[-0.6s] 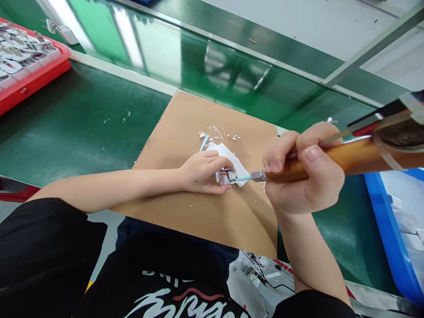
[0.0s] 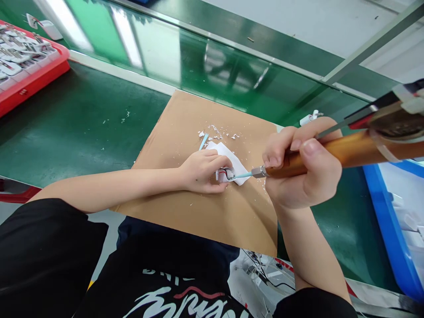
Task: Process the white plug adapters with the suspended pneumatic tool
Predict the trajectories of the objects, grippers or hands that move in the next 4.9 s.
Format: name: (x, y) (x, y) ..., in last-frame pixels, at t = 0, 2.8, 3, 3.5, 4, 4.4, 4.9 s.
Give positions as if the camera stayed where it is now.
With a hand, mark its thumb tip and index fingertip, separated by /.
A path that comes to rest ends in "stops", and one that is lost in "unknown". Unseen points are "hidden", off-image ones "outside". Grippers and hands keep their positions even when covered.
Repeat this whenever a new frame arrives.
orange pneumatic dispensing tool: (335, 153) (356, 123) (364, 122) (386, 136) (332, 155) (326, 156) (325, 159)
white plug adapter: (224, 175) (252, 56) stops
white plug adapter: (309, 118) (258, 115) (249, 151) (232, 154) (228, 170) stops
left hand: (225, 180)/(228, 171) (237, 124)/(238, 124) (225, 146)/(230, 144) (224, 159)/(226, 150) (233, 180)/(227, 166) (237, 183)/(231, 166) (238, 184)/(231, 166)
right hand: (303, 133)/(298, 151) (294, 130)/(286, 145) (298, 125)/(292, 141) (295, 134)/(296, 149) (297, 136)/(297, 149) (295, 138)/(298, 151) (288, 139)/(303, 155)

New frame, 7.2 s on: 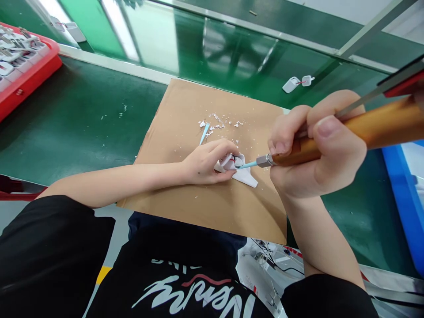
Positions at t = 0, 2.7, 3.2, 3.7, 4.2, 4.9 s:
orange pneumatic dispensing tool: (361, 131) (361, 108) (384, 114) (370, 106) (364, 95) (358, 109)
white plug adapter: (297, 83) (250, 103) (241, 166) (244, 168) (238, 167) (248, 175)
left hand: (234, 169)/(239, 158) (245, 96)/(242, 95) (224, 157)/(234, 154) (223, 160)/(236, 159) (218, 167)/(229, 155) (222, 172)/(233, 156)
right hand: (318, 108)/(319, 140) (301, 118)/(280, 133) (328, 116)/(291, 130) (309, 121)/(288, 132) (302, 122)/(295, 127) (287, 140)/(282, 148)

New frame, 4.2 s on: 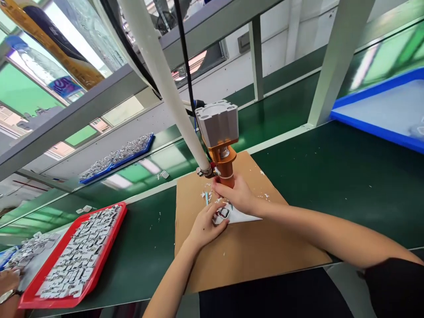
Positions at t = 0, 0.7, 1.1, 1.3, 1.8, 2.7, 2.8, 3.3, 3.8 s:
orange pneumatic dispensing tool: (224, 163) (223, 169) (224, 170) (225, 169) (230, 171) (233, 170) stops
white plug adapter: (221, 214) (224, 217) stops
left hand: (225, 220)/(226, 206) (229, 222)/(225, 206) (230, 224)/(225, 207) (230, 224)/(225, 209) (230, 226)/(226, 214) (230, 225)/(225, 205) (231, 225)/(223, 201) (232, 227)/(225, 205) (229, 225)/(223, 207)
right hand: (211, 184)/(216, 184) (206, 196)/(215, 196) (207, 196)/(214, 196) (207, 195)/(218, 196) (206, 202)/(222, 196) (208, 196)/(219, 197) (208, 198)/(218, 198) (209, 195)/(218, 197) (209, 194)/(224, 196)

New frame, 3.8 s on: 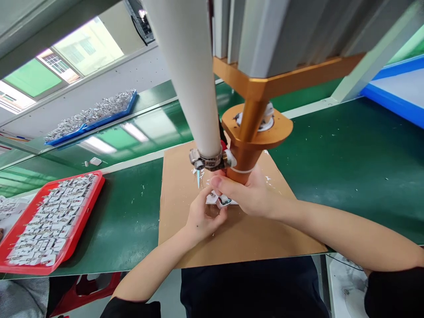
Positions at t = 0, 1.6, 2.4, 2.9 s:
orange pneumatic dispensing tool: (252, 140) (250, 139) (243, 123) (248, 131)
white plug adapter: (219, 200) (218, 200) (195, 164) (185, 136)
left hand: (223, 206)/(219, 187) (222, 205)/(218, 185) (201, 165)/(196, 160) (191, 137)/(183, 133)
right hand: (210, 177)/(230, 179) (209, 178)/(226, 180) (216, 152)/(223, 159) (217, 160)/(224, 166)

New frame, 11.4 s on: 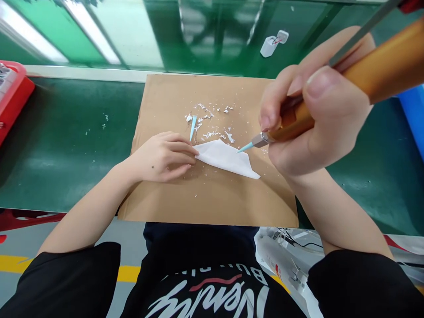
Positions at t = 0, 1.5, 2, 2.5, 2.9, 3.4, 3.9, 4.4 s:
orange pneumatic dispensing tool: hidden hidden (321, 72) (385, 32) hidden hidden hidden hidden
white plug adapter: (273, 43) (273, 43) (246, 75) (224, 101) (218, 149) (220, 157) (224, 160) (224, 159)
folded white tissue: (226, 158) (245, 165) stops
left hand: (189, 165)/(197, 166) (195, 132)/(195, 136) unknown

